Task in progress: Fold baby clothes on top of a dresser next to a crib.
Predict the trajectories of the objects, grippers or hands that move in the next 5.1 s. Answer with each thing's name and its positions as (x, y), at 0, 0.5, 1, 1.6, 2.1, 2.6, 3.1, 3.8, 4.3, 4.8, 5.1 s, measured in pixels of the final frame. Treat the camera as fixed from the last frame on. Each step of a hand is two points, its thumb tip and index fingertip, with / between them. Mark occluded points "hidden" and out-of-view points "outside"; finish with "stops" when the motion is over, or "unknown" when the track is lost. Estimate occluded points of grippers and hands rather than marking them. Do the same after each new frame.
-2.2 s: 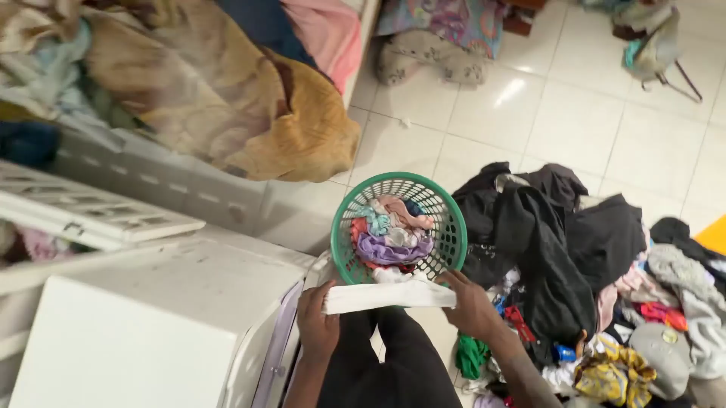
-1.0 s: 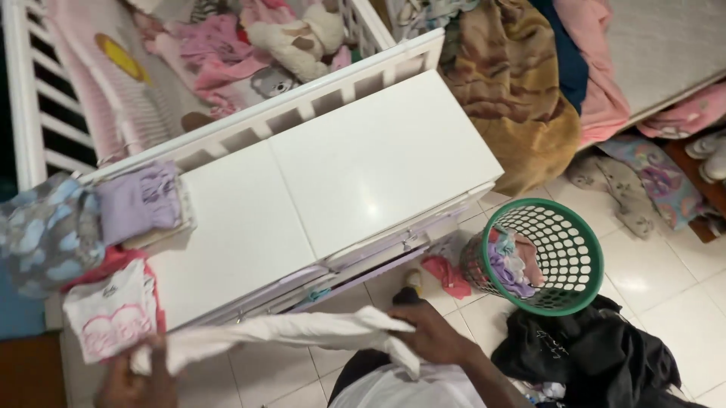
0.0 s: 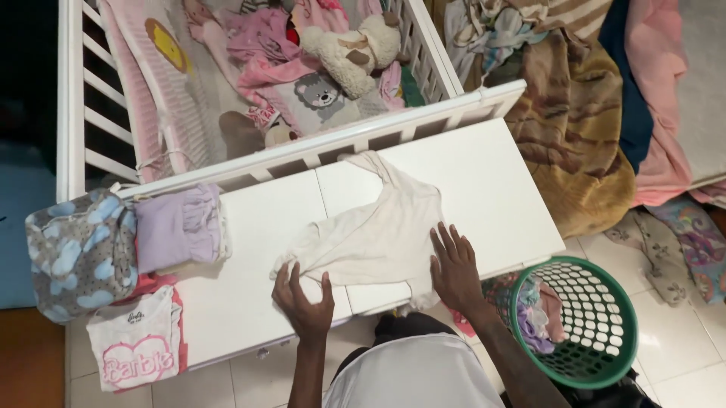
white long-sleeved baby onesie: (374, 238) (409, 218) (414, 222) (414, 242) (396, 258) (393, 239) (388, 245) (393, 259) (383, 276) (385, 278) (388, 273)
left hand: (327, 275)/(297, 261) (317, 279)/(297, 272) (315, 270)/(310, 268) (363, 241)/(355, 242) (334, 221)/(324, 224) (318, 211)/(314, 206) (353, 260)/(331, 230) (379, 225)/(373, 217) (397, 229)/(394, 218) (394, 194)/(378, 184) (402, 196)/(400, 193)
right hand: (432, 259)/(434, 230) (479, 218)/(465, 190) (476, 251)/(463, 233) (475, 289)/(458, 270) (458, 272)/(452, 254) (429, 209)/(418, 184) (433, 236)/(429, 207) (440, 217)/(448, 192) (432, 281)/(431, 263) (425, 248)/(428, 243) (434, 224)/(435, 208)

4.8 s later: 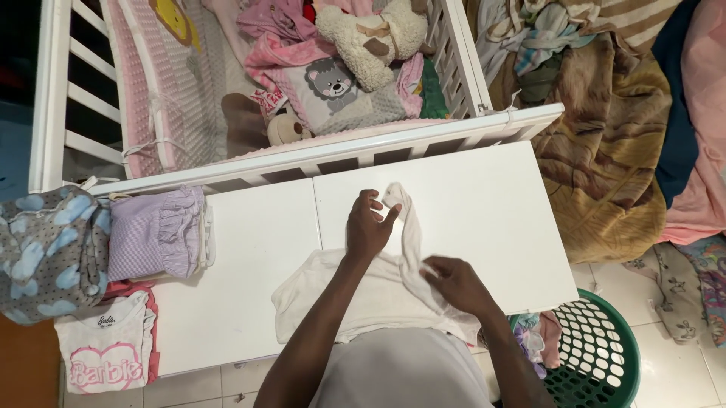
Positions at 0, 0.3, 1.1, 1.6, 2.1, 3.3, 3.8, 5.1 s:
white long-sleeved baby onesie: (380, 295) (382, 295) (388, 295) (395, 295) (397, 296) (392, 286) (389, 283) (387, 258)
left hand: (396, 207)/(379, 195) (403, 213)/(402, 209) (407, 244)/(399, 241) (409, 246)/(406, 242) (406, 248)/(406, 243) (388, 247)/(390, 231) (375, 226)/(373, 212) (335, 218)/(326, 196)
right hand: (425, 267)/(429, 259) (436, 247)/(438, 229) (423, 242)/(423, 236) (433, 238)/(427, 232) (403, 273)/(415, 234) (419, 254)/(398, 241) (435, 230)/(435, 219) (420, 191)/(435, 162)

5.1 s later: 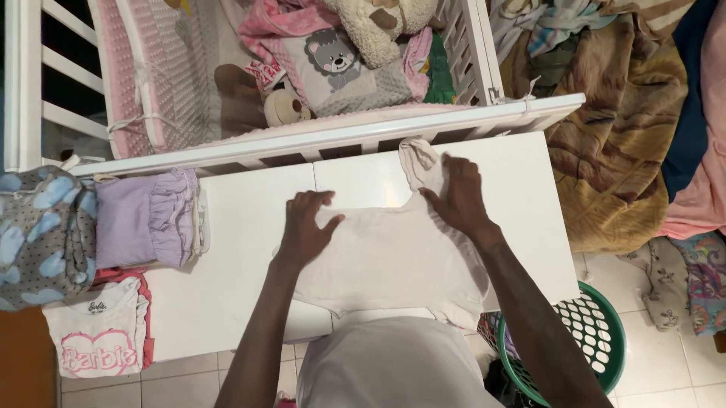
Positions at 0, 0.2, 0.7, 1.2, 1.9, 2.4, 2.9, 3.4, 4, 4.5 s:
white long-sleeved baby onesie: (391, 258) (392, 259) (397, 275) (405, 282) (402, 274) (398, 273) (396, 264) (392, 243) stops
left hand: (338, 216)/(329, 193) (340, 221)/(338, 217) (342, 261)/(360, 247) (408, 229)/(439, 208) (389, 269)/(390, 255) (350, 259)/(348, 248) (374, 273)/(363, 235) (365, 253)/(353, 219) (344, 292)/(345, 281) (339, 275)/(340, 258)
right hand: (427, 189)/(444, 159) (425, 186)/(432, 173) (458, 243)/(445, 206) (474, 276)/(430, 248) (468, 248)/(454, 231) (453, 231)/(449, 217) (435, 265)/(431, 230) (474, 230)/(468, 206) (461, 320)/(476, 310) (503, 273)/(509, 244)

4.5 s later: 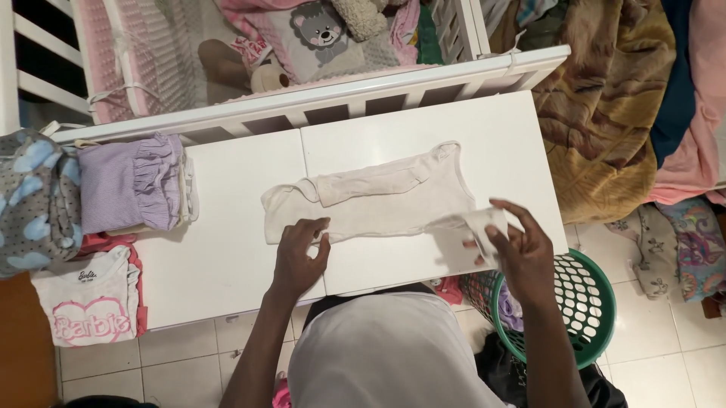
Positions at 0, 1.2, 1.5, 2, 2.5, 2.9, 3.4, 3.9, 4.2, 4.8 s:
white long-sleeved baby onesie: (374, 204) (378, 206) (376, 202) (372, 202) (385, 204) (391, 203) (326, 223) (335, 210) (358, 202) (350, 201)
left hand: (327, 239)/(328, 221) (368, 223)/(363, 209) (348, 216)/(334, 199) (285, 220)/(261, 216) (334, 215)/(328, 213) (343, 223)/(314, 207) (273, 236)/(256, 230) (292, 223)/(268, 209) (358, 214)/(336, 185) (389, 232)/(370, 198)
right hand: (487, 231)/(493, 205) (463, 221)/(461, 200) (461, 217)/(454, 202) (383, 226)/(369, 210) (365, 226)/(357, 210) (401, 214)/(420, 176) (394, 258)/(398, 210) (387, 225)/(389, 221) (382, 222)/(378, 216) (399, 203)/(395, 177)

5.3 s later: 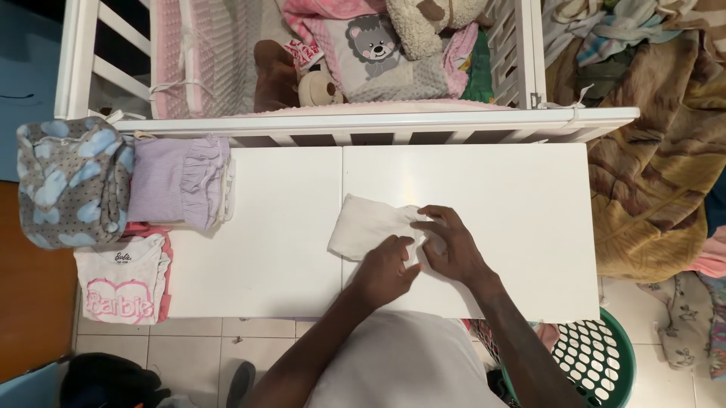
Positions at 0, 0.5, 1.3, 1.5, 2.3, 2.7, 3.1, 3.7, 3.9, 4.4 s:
white long-sleeved baby onesie: (374, 229) (380, 231) (344, 267) (300, 283) (164, 311) (171, 312) (172, 326) stops
left hand: (418, 266)/(410, 240) (367, 236)/(346, 221) (308, 276)/(280, 253) (250, 273)/(254, 258) (95, 293)/(111, 294) (125, 289)/(131, 290) (137, 324)/(140, 301) (154, 326)/(163, 303) (155, 323)/(160, 298) (141, 328)/(146, 316)
right hand: (428, 241)/(414, 224) (424, 236)/(404, 239) (372, 248)/(353, 246) (326, 258)/(306, 260) (174, 281)/(184, 297) (160, 289)/(177, 270) (158, 326)/(164, 291) (171, 333)/(174, 295) (170, 327)/(180, 291) (162, 331)/(173, 297)

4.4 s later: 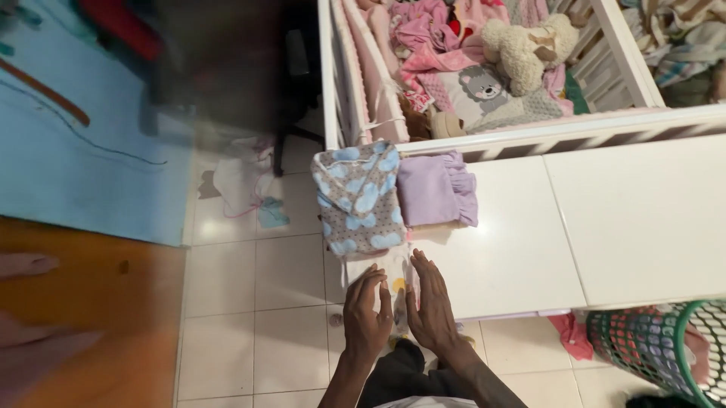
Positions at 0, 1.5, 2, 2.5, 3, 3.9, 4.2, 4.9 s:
small pale pink and white garment: (630, 351) (630, 351) (630, 351) (630, 351) (630, 351) (630, 351) (646, 359) (667, 384)
left hand: (385, 287)/(384, 277) outside outside outside outside (673, 375)/(672, 373) (671, 369)/(662, 361) (715, 381)/(708, 378)
right hand: (410, 288)/(415, 257) outside outside outside outside (640, 370)/(642, 363) (642, 372)/(653, 365) outside/(678, 399)

